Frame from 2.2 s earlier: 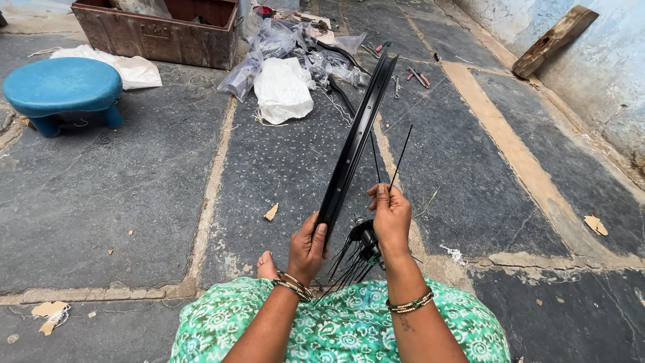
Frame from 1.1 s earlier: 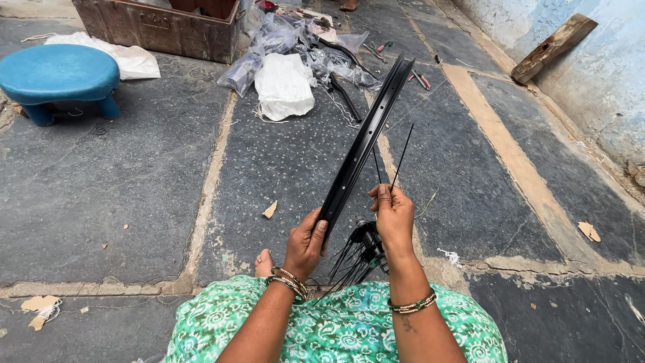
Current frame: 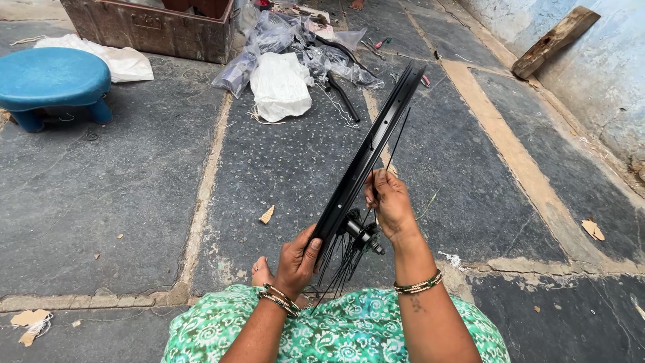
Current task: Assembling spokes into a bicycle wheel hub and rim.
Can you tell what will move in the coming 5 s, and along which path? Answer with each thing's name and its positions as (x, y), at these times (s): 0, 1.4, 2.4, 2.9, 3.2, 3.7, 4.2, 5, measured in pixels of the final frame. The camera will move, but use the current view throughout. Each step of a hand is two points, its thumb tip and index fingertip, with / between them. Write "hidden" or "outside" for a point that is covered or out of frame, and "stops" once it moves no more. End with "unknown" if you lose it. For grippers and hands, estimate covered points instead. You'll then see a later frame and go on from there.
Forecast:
black bicycle wheel rim: (369, 156) (352, 178) (381, 197) (381, 192) (382, 190) (336, 172) (336, 178) (345, 188)
black wheel hub with spokes: (359, 231) (345, 235) (345, 225) (346, 222) (348, 222) (346, 229) (340, 237) (340, 236)
left hand: (319, 242)/(322, 223) (346, 224)/(344, 205) (340, 204)/(327, 222) (340, 198)/(329, 216) (342, 201)/(332, 220) (344, 212)/(347, 213) (340, 219)/(343, 217) (340, 221)/(344, 213)
right hand: (381, 169)/(366, 182) (359, 171)/(349, 179) (441, 331)/(449, 304) (465, 321)/(459, 312) (459, 317)/(457, 315) (459, 332)/(458, 322) (464, 325)/(463, 321) (491, 302)/(485, 294)

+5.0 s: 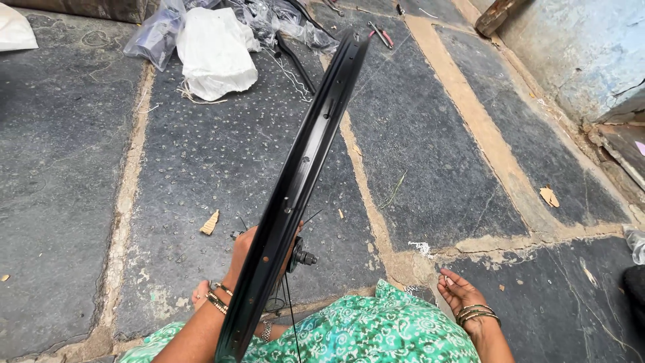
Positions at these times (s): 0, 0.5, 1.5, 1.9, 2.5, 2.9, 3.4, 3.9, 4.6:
black bicycle wheel rim: (294, 192) (316, 203) (303, 222) (314, 200) (310, 208) (307, 207) (304, 212) (305, 210) (303, 215)
black wheel hub with spokes: (290, 254) (270, 256) (263, 258) (262, 258) (256, 261) stops
small silver spoke nipple: (446, 278) (416, 188) (404, 264) (433, 180) (339, 107) (339, 112) (342, 106) (341, 110) hidden
left hand: (289, 234)/(294, 224) (299, 245)/(298, 227) (295, 255)/(288, 233) (293, 252)/(285, 234) stops
right hand: (449, 281)/(444, 272) (417, 193)/(408, 176) (406, 266)/(401, 253) (442, 175)/(431, 167) (347, 90)/(348, 30) (347, 98)/(341, 41) (350, 88)/(342, 34) (346, 93)/(332, 41) (331, 108)/(354, 101)

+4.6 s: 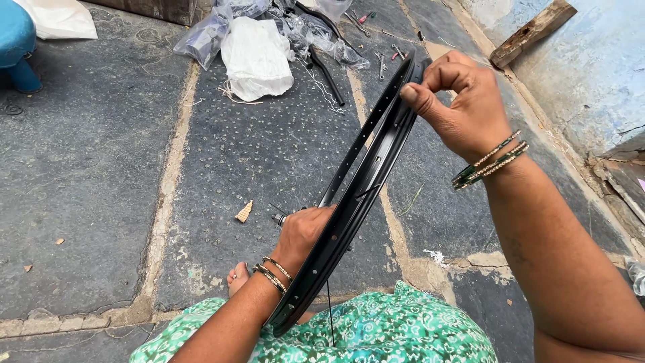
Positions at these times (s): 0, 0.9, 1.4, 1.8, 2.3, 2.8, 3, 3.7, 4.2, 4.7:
black bicycle wheel rim: (353, 195) (351, 194) (352, 192) (348, 190) (332, 178) (335, 173) (337, 175) (346, 186) (343, 191) (350, 192)
black wheel hub with spokes: (309, 230) (308, 230) (309, 228) (304, 227) (324, 228) (329, 224) (326, 228) (302, 228) stops
small silver spoke nipple: hidden hidden (410, 89) (405, 93) (364, 93) (367, 88) (386, 87) (400, 81) (401, 86) (413, 91)
small silver spoke nipple: hidden hidden hidden hidden hidden hidden hidden (381, 168) (360, 174) (379, 174)
left hand: (341, 223)/(339, 208) (341, 223)/(339, 207) (340, 223)/(339, 205) (337, 220)/(329, 211) (327, 209)/(329, 205) (331, 204)/(332, 201) (326, 212)/(328, 203) (335, 215)/(330, 206) (336, 218)/(333, 204) (338, 219)/(335, 202)
right hand: (403, 98)/(419, 95) (413, 93)/(403, 92) (414, 95)/(410, 96) (484, 126)/(467, 112) unknown

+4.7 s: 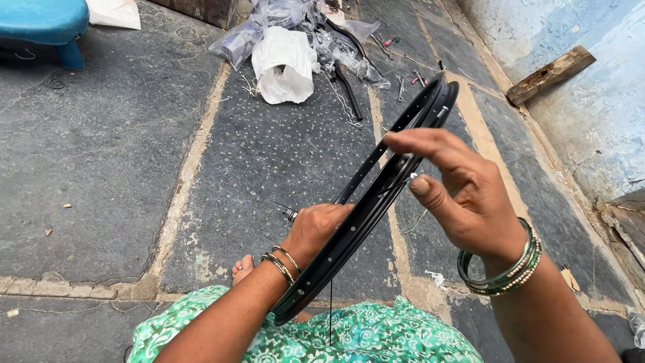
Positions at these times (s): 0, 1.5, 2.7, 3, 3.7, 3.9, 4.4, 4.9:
black bicycle wheel rim: (370, 200) (374, 196) (370, 159) (376, 177) (389, 161) (394, 160) (386, 163) (397, 169)
black wheel hub with spokes: (319, 229) (318, 226) (361, 185) (366, 195) (368, 189) (374, 185) (375, 190) (370, 192)
small silver spoke nipple: (413, 176) (414, 178) (386, 136) (382, 129) (378, 141) (382, 143) (383, 126) (399, 136)
left hand: (355, 225)/(355, 208) (353, 226)/(355, 211) (332, 192)/(315, 160) (343, 197)/(329, 167) (340, 205)/(326, 175) (341, 206)/(327, 171) (334, 201)/(357, 188) (348, 213)/(354, 202)
right hand: (395, 189)/(390, 166) (397, 177)/(407, 162) outside (626, 331)/(600, 296) (373, 210)/(369, 200) (364, 192)/(342, 190) (339, 233)/(359, 196) (290, 267)/(316, 228)

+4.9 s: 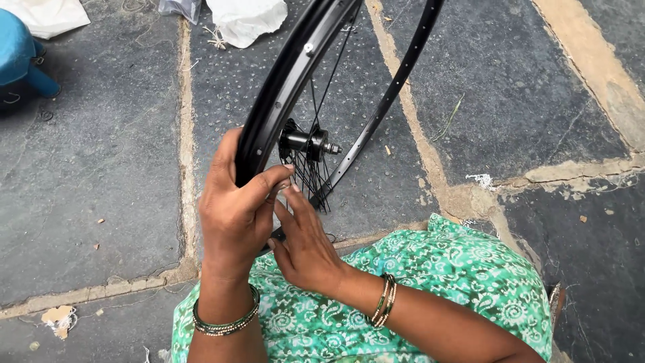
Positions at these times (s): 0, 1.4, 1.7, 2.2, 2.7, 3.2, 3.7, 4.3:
black bicycle wheel rim: (328, 96) (322, 90) (330, 77) (332, 60) (327, 74) (337, 64) (331, 75) (334, 73)
black wheel hub with spokes: (303, 142) (307, 146) (310, 144) (302, 133) (318, 142) (326, 134) (324, 129) (341, 136)
small silver spoke nipple: (309, 47) (313, 35) (318, 26) (294, 31) hidden hidden hidden (285, 159)
left hand: (285, 178)/(283, 165) (291, 174)/(289, 159) (292, 169)/(292, 152) (299, 120)/(295, 103) (315, 156)/(310, 104) (288, 153)/(294, 128) (277, 158)/(293, 154) (272, 158)/(284, 151)
right hand: (273, 239)/(282, 192) (319, 194)/(319, 184) (313, 200)/(311, 190) (309, 167)/(307, 162) (339, 124)/(327, 128) (335, 118)/(328, 117) (331, 118)/(325, 113) (348, 155)/(342, 145)

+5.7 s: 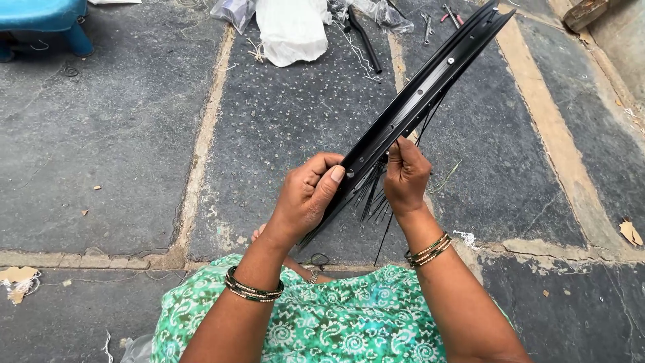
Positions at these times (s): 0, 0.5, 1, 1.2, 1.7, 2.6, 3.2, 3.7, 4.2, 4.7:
black bicycle wheel rim: (411, 116) (411, 113) (412, 118) (413, 123) (418, 127) (415, 130) (414, 127) (412, 129) (413, 139) (410, 148)
black wheel hub with spokes: (395, 156) (395, 153) (389, 159) (389, 162) (391, 164) (400, 157) (405, 160) (388, 166) (375, 170) (374, 185)
small silver spoke nipple: (450, 61) (450, 60) (462, 63) (461, 65) (469, 71) (469, 78) (470, 73) (470, 68) (474, 70) (494, 64)
small silver spoke nipple: (350, 173) (352, 172) (358, 176) (358, 178) (358, 178) (358, 180) (358, 178) (362, 182) (366, 186) (360, 192)
left hand: (340, 168)/(348, 166) (342, 169)/(355, 168) (345, 174)/(355, 166) (347, 176)/(356, 168) (350, 177)/(358, 169) (344, 177)/(357, 169) (345, 176)/(356, 167) (352, 176)/(364, 169) (354, 182)/(366, 175) (344, 193)/(361, 180)
right hand: (391, 142)/(389, 137) (391, 145)/(389, 143) (398, 142)/(390, 140) (400, 145)/(391, 141) (402, 147)/(392, 145) (399, 153)/(395, 151) (396, 152)/(392, 152) (402, 151)/(393, 151) (376, 163)/(379, 168) (384, 175)/(372, 182)

